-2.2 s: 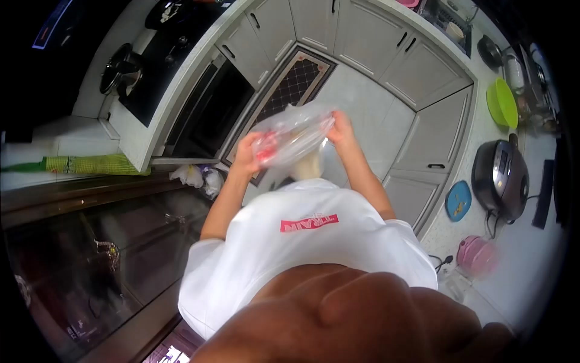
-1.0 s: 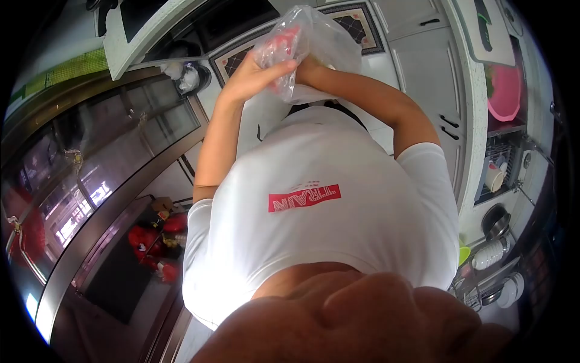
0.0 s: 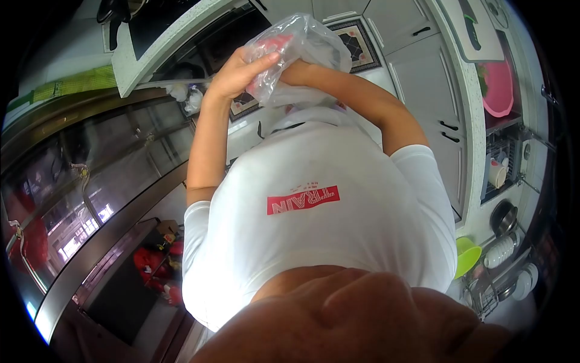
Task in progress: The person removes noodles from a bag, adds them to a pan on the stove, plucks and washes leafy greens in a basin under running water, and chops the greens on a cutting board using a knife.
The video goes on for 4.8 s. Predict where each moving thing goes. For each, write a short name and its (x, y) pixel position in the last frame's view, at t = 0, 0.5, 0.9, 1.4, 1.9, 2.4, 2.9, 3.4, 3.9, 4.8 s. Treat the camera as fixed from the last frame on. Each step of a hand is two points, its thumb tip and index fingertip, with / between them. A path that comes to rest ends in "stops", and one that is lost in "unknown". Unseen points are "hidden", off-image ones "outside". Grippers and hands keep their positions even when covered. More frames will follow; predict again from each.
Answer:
clear plastic noodle bag with red print: (301, 56) (326, 72) (365, 75) (404, 33) hidden hidden hidden outside outside hidden
left hand: (276, 56)/(284, 49) (301, 61)/(307, 61) (365, 53)/(368, 56) outside unknown
right hand: (268, 70)/(259, 55) (305, 80)/(292, 62) (324, 65)/(317, 51) (369, 30)/(360, 15) unknown

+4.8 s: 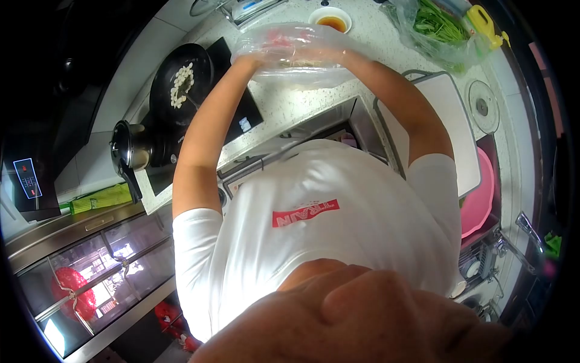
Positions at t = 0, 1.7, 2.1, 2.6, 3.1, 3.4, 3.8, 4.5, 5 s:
clear plastic noodle bag with red print: (295, 53) (323, 58) (323, 62) (323, 52) (334, 61) (324, 62) (325, 51) (329, 49) (324, 48)
left hand: (288, 41)/(284, 36) (308, 54)/(301, 47) (307, 58)/(299, 51) (308, 53)/(302, 50) (322, 63)/(315, 63) (319, 49)/(317, 51) (323, 39)/(321, 30) (348, 47)/(342, 40) (325, 9)/(316, 18)
right hand: (297, 55)/(291, 46) (308, 35)/(298, 24) (319, 39)/(311, 25) (305, 43)/(296, 26) (318, 29)/(316, 18) (314, 42)/(313, 29) (313, 37)/(321, 24) (338, 36)/(333, 34) (318, 40)/(319, 38)

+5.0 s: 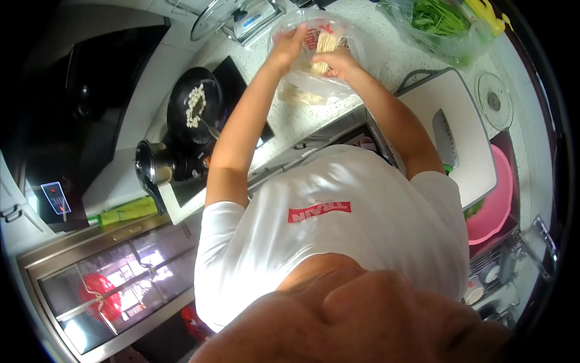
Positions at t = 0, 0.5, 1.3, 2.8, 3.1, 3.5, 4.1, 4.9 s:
clear plastic noodle bag with red print: (319, 62) (313, 61) (272, 68) (272, 68) (272, 68) (272, 68) (272, 68) (324, 71)
bundle of pale noodles: (325, 52) (313, 35) (195, 34) (178, 105) (182, 104) (189, 101) (196, 115) (205, 108)
left hand: (309, 24)/(306, 32) (278, 16)/(283, 31) (170, 145)/(189, 131) (169, 113)/(162, 109) (171, 116)/(166, 112) (173, 122)/(173, 119) (175, 115)/(168, 106) (312, 118)/(304, 109)
right hand: (313, 54)/(314, 52) (307, 53)/(316, 42) (181, 62)/(183, 58) (172, 111)/(167, 104) (179, 106)/(174, 102) (192, 100)/(191, 96) (193, 102)/(179, 100) (323, 76)/(321, 68)

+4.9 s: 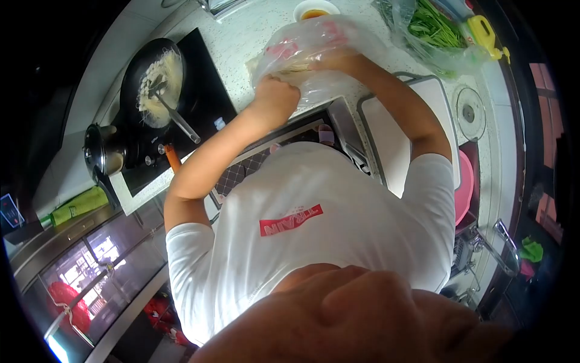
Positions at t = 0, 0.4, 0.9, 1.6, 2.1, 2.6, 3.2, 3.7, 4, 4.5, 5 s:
clear plastic noodle bag with red print: (313, 59) (304, 52) (301, 50) (308, 53) (306, 48) (306, 49) (310, 59) (312, 61) (314, 61) (296, 58) (296, 62)
bundle of pale noodles: hidden hidden (296, 50) (302, 54) (298, 49) (290, 46) hidden hidden hidden (304, 42) (310, 25)
left hand: (293, 109)/(285, 98) (288, 102)/(278, 90) (293, 58)/(273, 48) (276, 46)/(277, 44) (284, 43)/(284, 34) (284, 45)/(284, 36) (287, 52)/(287, 49) (312, 59)/(310, 56) (307, 63)/(307, 55) (318, 24)/(299, 25) outside/(298, 9)
right hand: (310, 64)/(308, 55) (266, 73)/(261, 59) (293, 54)/(287, 28) (313, 53)/(306, 39) (300, 60)/(291, 37) (293, 56)/(292, 39) (286, 52)/(286, 37) (292, 56)/(293, 42) (292, 54)/(293, 40) (286, 48)/(287, 29) (289, 35)/(296, 15)

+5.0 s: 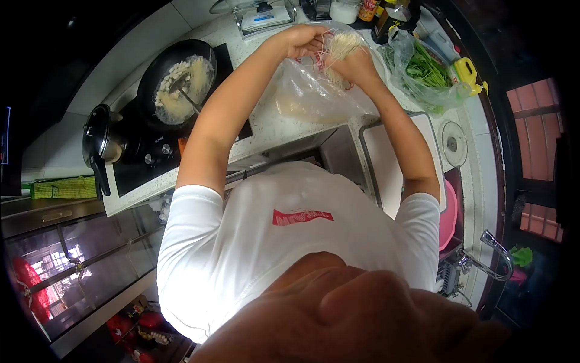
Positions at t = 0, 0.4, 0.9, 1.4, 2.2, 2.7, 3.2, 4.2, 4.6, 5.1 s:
clear plastic noodle bag with red print: (324, 82) (268, 92) stops
bundle of pale noodles: (341, 54) (343, 16) (229, 45) (163, 82) (167, 77) (182, 96) stops
left hand: (327, 28)/(331, 41) (298, 1)/(324, 25) unknown
right hand: (325, 58)/(332, 44) (318, 19)/(324, 21) unknown

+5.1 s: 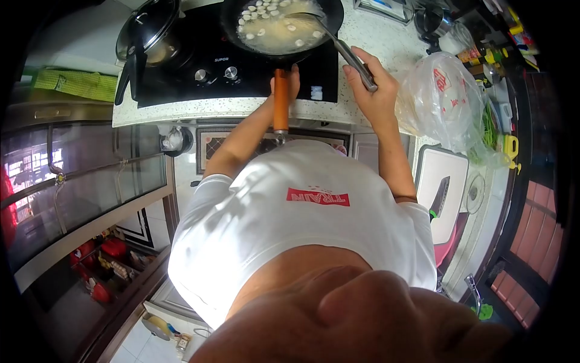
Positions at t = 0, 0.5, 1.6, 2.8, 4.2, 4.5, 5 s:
clear plastic noodle bag with red print: (440, 103) (440, 103) (440, 103) (441, 103) (452, 101) (443, 104) (439, 103)
metal spatula: (341, 47) (341, 44) (336, 60) (347, 56) stops
left hand: (297, 72)/(296, 70) (297, 73)/(294, 73) (237, 35)/(233, 33) (371, 97)/(369, 76) (429, 125)/(426, 108) (425, 121)/(412, 108) (423, 121)/(410, 109)
right hand: (347, 67)/(356, 49) (349, 65)/(364, 57) (364, 80)/(366, 73) (444, 102)/(441, 98) (431, 99)/(433, 92) (424, 100)/(425, 92) (406, 95)/(407, 88)

